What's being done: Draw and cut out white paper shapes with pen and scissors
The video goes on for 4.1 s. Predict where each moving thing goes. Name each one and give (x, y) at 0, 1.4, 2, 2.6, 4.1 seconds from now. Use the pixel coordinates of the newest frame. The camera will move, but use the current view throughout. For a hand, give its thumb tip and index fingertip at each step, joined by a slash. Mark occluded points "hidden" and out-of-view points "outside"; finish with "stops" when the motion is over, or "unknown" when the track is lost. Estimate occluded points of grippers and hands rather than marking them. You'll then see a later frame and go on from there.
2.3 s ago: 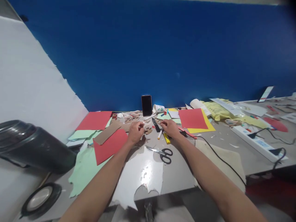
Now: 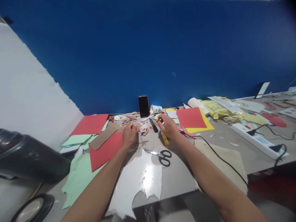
left hand: (135, 126)/(137, 129) (139, 128)/(139, 131) (141, 129)/(139, 133) (140, 129)/(139, 133) (142, 131)/(140, 134)

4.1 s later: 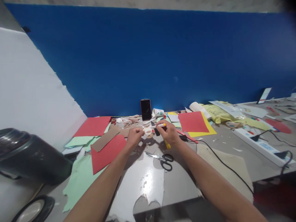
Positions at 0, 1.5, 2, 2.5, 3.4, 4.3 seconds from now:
right hand: (157, 127)/(156, 127) (161, 123)/(160, 124) (156, 129)/(155, 129) (156, 128)/(156, 128) (161, 123)/(161, 124) (158, 126)/(157, 126)

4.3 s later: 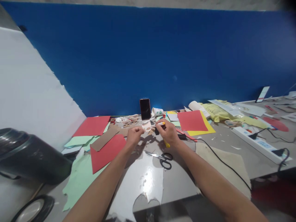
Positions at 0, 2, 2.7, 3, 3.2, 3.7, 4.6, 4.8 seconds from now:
right hand: (157, 125)/(156, 126) (158, 124)/(161, 120) (158, 123)/(157, 123) (156, 125)/(156, 127) (158, 123)/(158, 125) stops

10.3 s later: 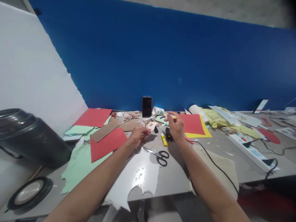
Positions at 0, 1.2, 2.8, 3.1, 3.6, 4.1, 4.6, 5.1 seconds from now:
white pen with yellow end: (173, 117) (164, 121) (174, 113) (171, 119) hidden hidden hidden hidden
small cardboard figure with white and red paper: (151, 126) (153, 127) (150, 136) (150, 136) (150, 136) (150, 136) (150, 133) (150, 133)
left hand: (150, 130)/(148, 132) (145, 126)/(144, 128) (174, 171)/(175, 180) (142, 139)/(142, 142) (138, 134)/(140, 134) (138, 135)/(139, 136) (138, 134)/(139, 134) (139, 135)/(140, 133)
right hand: (168, 115)/(167, 114) (160, 124)/(159, 119) (175, 117)/(172, 117) (175, 121)/(172, 119) (170, 121)/(170, 122) (164, 122)/(166, 123) (151, 134)/(154, 132) (154, 132)/(155, 133)

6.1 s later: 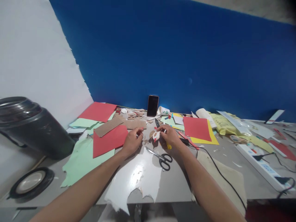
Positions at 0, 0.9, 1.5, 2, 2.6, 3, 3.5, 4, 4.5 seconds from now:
small cardboard figure with white and red paper: (155, 135) (154, 134) (151, 130) stops
short brown cardboard strip: (135, 125) (135, 125) (135, 125) (135, 125) (135, 125) (135, 125) (135, 125) (140, 117) (121, 91)
left hand: (142, 134)/(143, 132) (141, 128)/(140, 135) (143, 133)/(142, 136) (148, 130)/(148, 131) (137, 120)/(137, 125) (137, 130)/(135, 132) (135, 127)/(134, 127) (135, 121)/(136, 114) (120, 99)/(118, 89)
right hand: (163, 133)/(157, 132) (162, 133)/(158, 128) (164, 126)/(162, 125) (167, 126)/(164, 126) (167, 127)/(164, 127) (165, 128)/(162, 128) stops

